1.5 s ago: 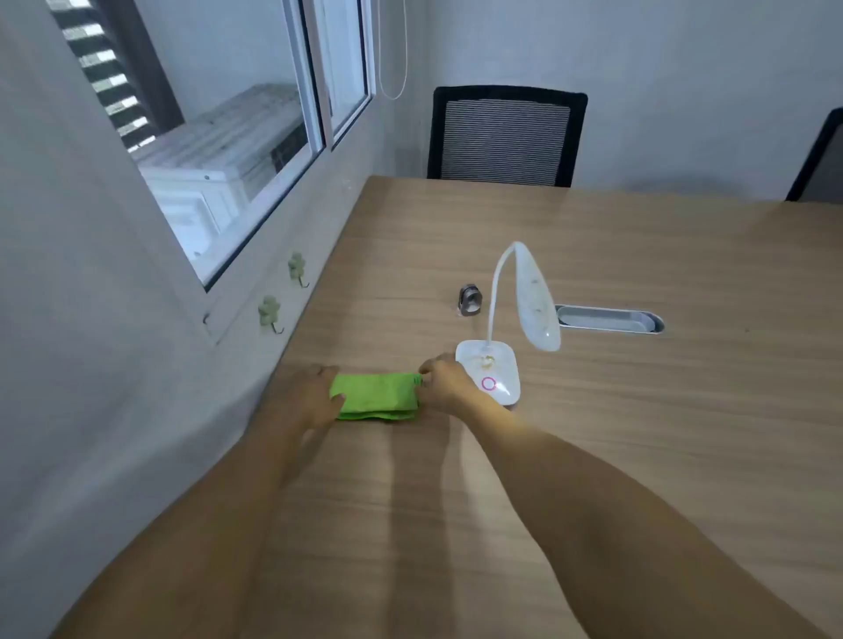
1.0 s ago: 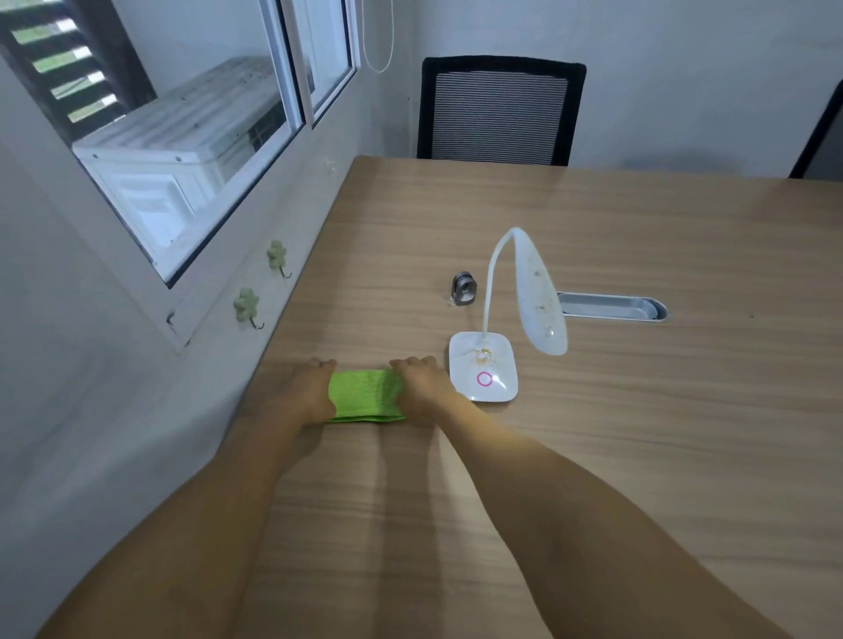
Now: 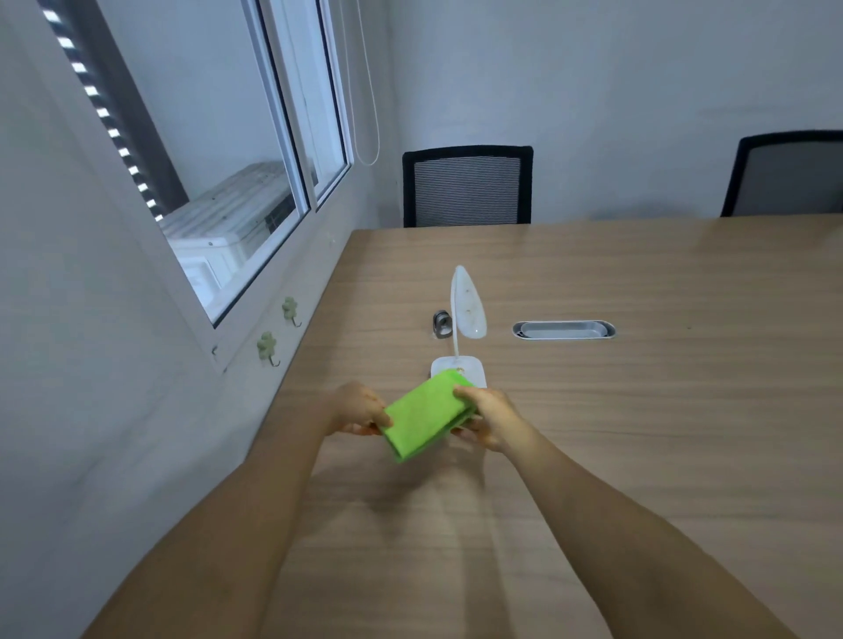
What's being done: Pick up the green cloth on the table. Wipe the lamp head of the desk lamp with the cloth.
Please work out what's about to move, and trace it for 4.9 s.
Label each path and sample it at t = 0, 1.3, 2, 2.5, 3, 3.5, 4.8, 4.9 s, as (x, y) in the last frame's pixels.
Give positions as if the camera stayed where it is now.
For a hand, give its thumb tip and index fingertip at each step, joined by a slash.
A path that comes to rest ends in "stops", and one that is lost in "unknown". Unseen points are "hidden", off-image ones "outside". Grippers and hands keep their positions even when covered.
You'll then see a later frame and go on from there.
green cloth: (428, 414) (496, 259) (484, 328) (460, 347) (450, 330) (470, 287) (507, 354) (498, 359)
left hand: (386, 425)/(388, 421) (461, 265)/(462, 260) (458, 274)/(464, 264) (458, 276)/(463, 267) (460, 276)/(464, 266) (453, 272)/(460, 265) (459, 267)/(462, 260) (447, 269)/(448, 267)
right hand: (449, 391)/(459, 390) (538, 282)/(503, 247) (546, 335)/(493, 316) (516, 362)/(471, 344) (501, 335)/(466, 329) (518, 298)/(483, 283) (545, 380)/(522, 342) (532, 382)/(509, 348)

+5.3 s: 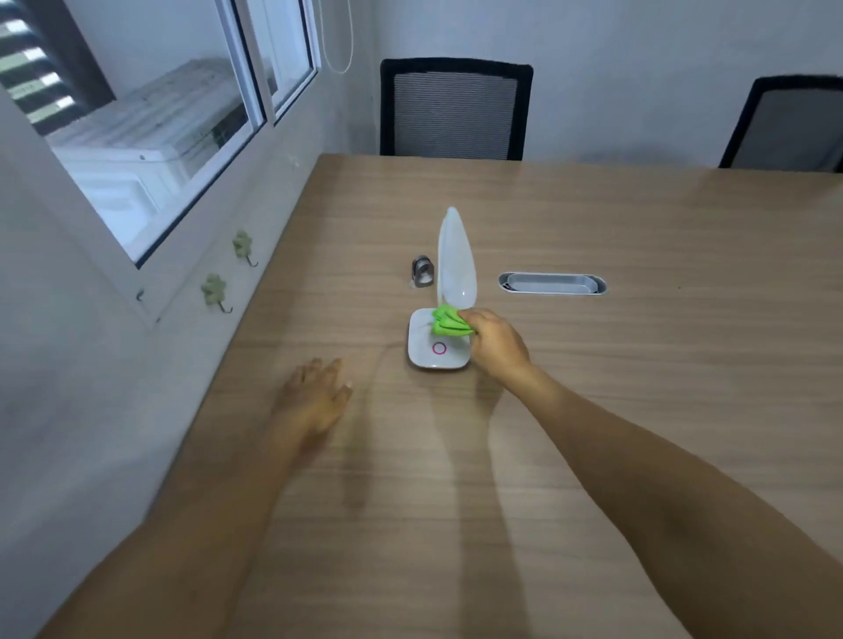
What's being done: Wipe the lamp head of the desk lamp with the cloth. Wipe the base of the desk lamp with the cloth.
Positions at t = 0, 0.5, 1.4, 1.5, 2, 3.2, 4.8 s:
green cloth: (450, 323) (437, 363) (410, 328) (409, 333) (405, 334) (389, 348) (468, 327)
left hand: (349, 384)/(336, 359) (346, 405)/(335, 376) stops
right hand: (481, 340)/(458, 312) (471, 371)/(447, 355) (432, 338)/(423, 324) (422, 353)/(419, 335) (420, 350)/(421, 340) (422, 362)/(415, 355) (490, 343)/(473, 325)

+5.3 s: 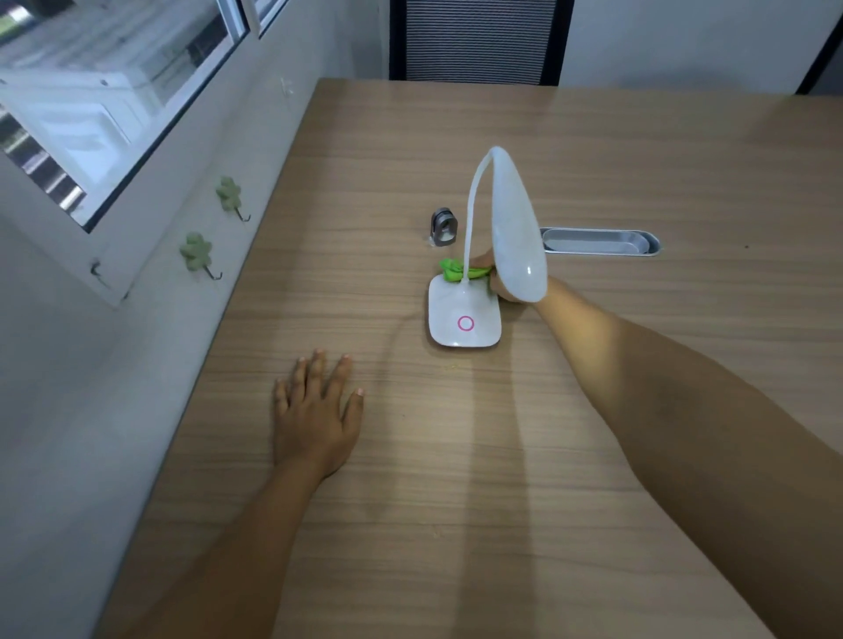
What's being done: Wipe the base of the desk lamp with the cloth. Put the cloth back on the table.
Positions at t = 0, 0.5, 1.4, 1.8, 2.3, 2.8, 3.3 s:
green cloth: hidden hidden (508, 314) (511, 324) (353, 275) (374, 297) (376, 300)

